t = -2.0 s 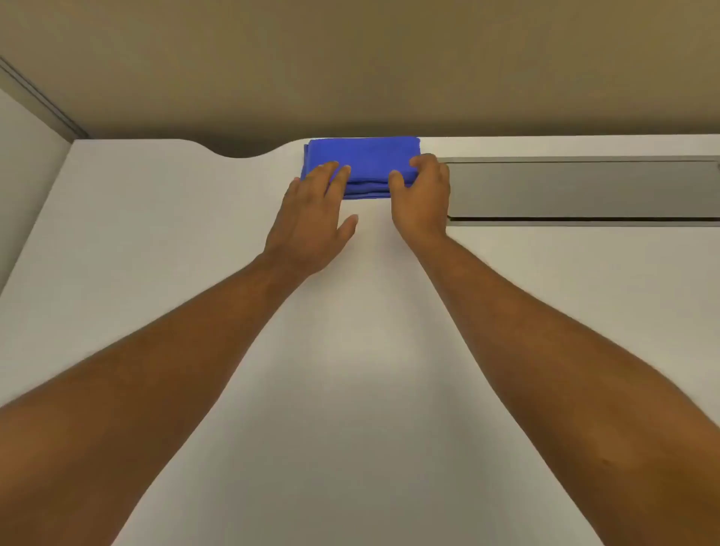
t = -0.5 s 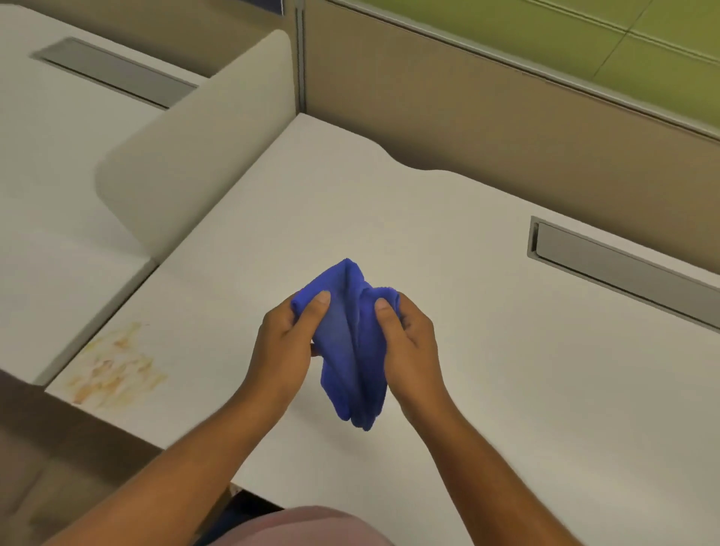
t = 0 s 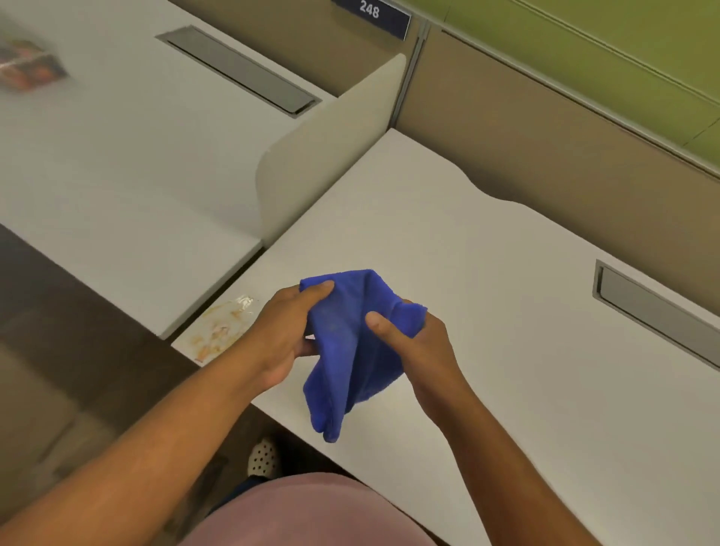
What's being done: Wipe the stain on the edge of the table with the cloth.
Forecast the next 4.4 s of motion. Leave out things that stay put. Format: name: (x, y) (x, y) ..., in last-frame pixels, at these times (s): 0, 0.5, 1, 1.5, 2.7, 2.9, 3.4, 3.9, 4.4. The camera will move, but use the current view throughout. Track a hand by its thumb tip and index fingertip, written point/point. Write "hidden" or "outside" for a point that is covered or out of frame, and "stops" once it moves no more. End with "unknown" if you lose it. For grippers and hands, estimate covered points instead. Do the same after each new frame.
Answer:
blue cloth: (354, 341) (323, 268) (310, 329) (303, 351) (257, 327) (259, 346) (276, 315) (244, 350) (280, 293)
left hand: (326, 284)/(340, 289) (273, 246)/(283, 234) (229, 366)/(249, 355) (236, 409)/(189, 391) (300, 423)/(256, 415) (310, 415)/(256, 411) (312, 394)/(263, 406) (324, 385)/(261, 410) (325, 382)/(259, 411)
right hand: (372, 312)/(372, 312) (370, 268)/(359, 257) (337, 393)/(326, 373) (260, 354)/(281, 299) (213, 357)/(185, 331) (221, 384)/(189, 359) (244, 343)/(213, 324) (207, 390)/(174, 371) (231, 316)/(226, 291)

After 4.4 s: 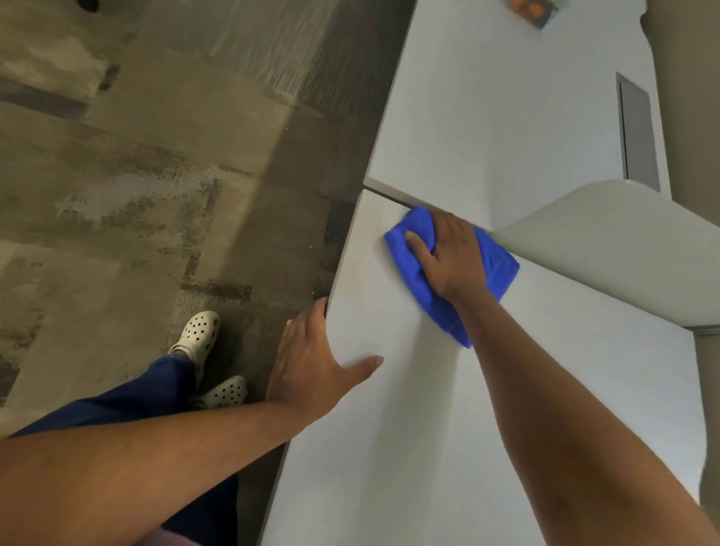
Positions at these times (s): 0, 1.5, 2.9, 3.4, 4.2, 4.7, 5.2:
blue cloth: (452, 270) (400, 263) (452, 291) (396, 318) (396, 240) (377, 254) (374, 225)
left hand: (384, 355)/(327, 295) (323, 420)/(362, 381) (319, 442)/(359, 414) (351, 382)/(303, 340) (367, 322)/(333, 295) (369, 326)/(341, 288) (366, 331)/(340, 301)
right hand: (413, 229)/(428, 218) (358, 242)/(366, 206) (422, 256)/(437, 228) (345, 313)/(372, 259) (357, 196)/(371, 194) (343, 239)/(364, 195) (329, 233)/(352, 234)

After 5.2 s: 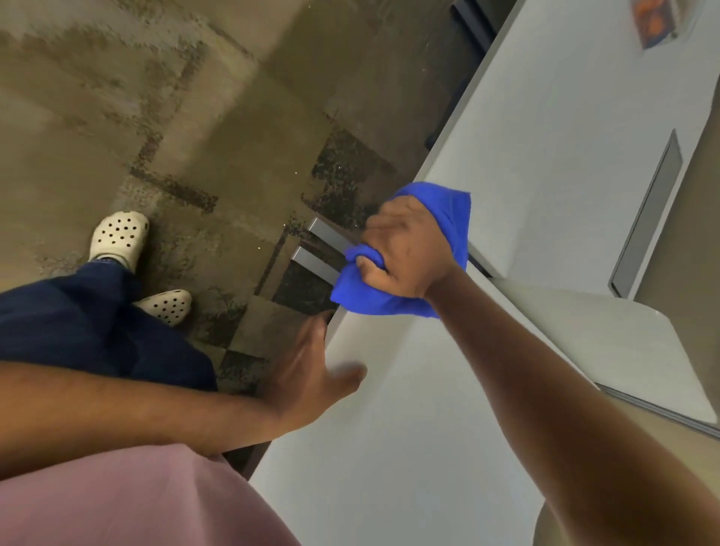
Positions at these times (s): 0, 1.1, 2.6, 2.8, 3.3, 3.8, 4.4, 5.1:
blue cloth: (407, 253) (396, 249) (405, 276) (408, 268) (420, 249) (379, 300) (407, 319) (460, 329)
left hand: (363, 366)/(340, 314) (362, 378)/(323, 390) (322, 446)/(348, 380) (312, 440)/(352, 384) (315, 443)/(358, 390) (296, 466)/(339, 422) (295, 457)/(340, 425) (293, 457)/(338, 424)
right hand: (356, 246)/(378, 249) (335, 270)/(348, 270) (364, 287)/(385, 240) (352, 268)/(370, 228) (381, 214)/(385, 213) (330, 328)/(331, 306) (365, 302)/(400, 264) (444, 296)/(477, 287)

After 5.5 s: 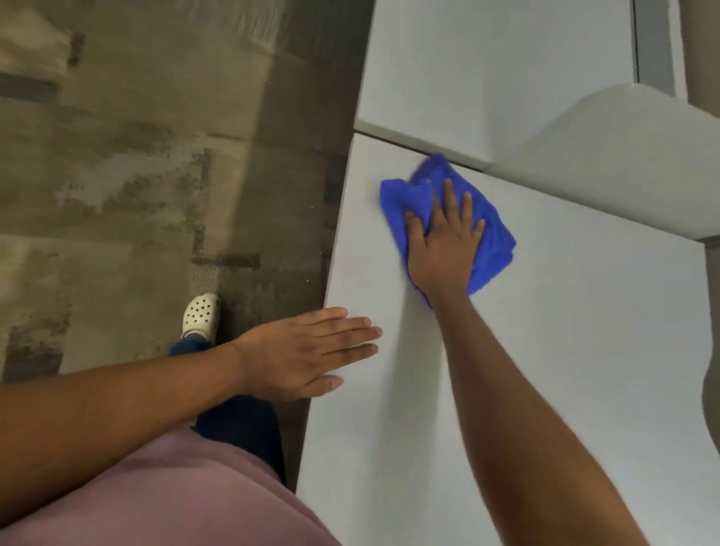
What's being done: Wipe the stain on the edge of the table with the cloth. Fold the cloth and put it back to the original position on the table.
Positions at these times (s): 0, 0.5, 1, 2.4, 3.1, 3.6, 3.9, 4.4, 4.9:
blue cloth: (447, 229) (386, 346) (386, 221) (428, 340) (451, 282) (445, 300) (435, 307) (414, 296) (474, 285)
left hand: (343, 373)/(373, 336) (264, 328)/(276, 277) (270, 297)/(296, 245) (427, 240)/(420, 251) (493, 211)/(501, 207) (402, 247)/(414, 256) (401, 264)/(411, 265) (421, 265)/(430, 254) (498, 235)/(505, 236)
right hand: (414, 214)/(436, 185) (340, 349)/(360, 302) (344, 214)/(363, 180) (485, 364)/(482, 341) (521, 313)/(521, 300) (441, 358)/(448, 346) (419, 360)/(424, 352) (436, 323)/(457, 320) (473, 333)/(481, 339)

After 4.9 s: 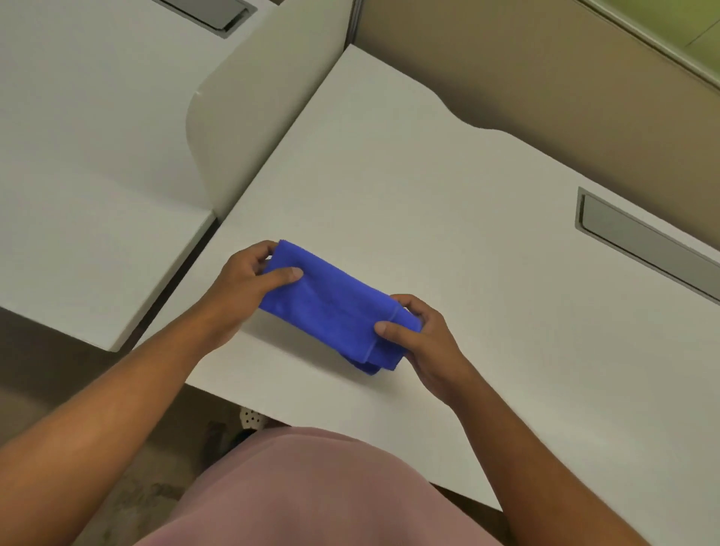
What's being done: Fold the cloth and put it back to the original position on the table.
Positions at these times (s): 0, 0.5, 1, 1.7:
blue cloth: (336, 305) (469, 299) (563, 271) (563, 172)
left hand: (299, 270)/(301, 258) (439, 251)/(433, 241) (528, 251)/(500, 227) (539, 159)/(541, 147)
right hand: (376, 326)/(380, 310) (519, 319)/(521, 305) (598, 285)/(625, 272) (585, 189)/(593, 179)

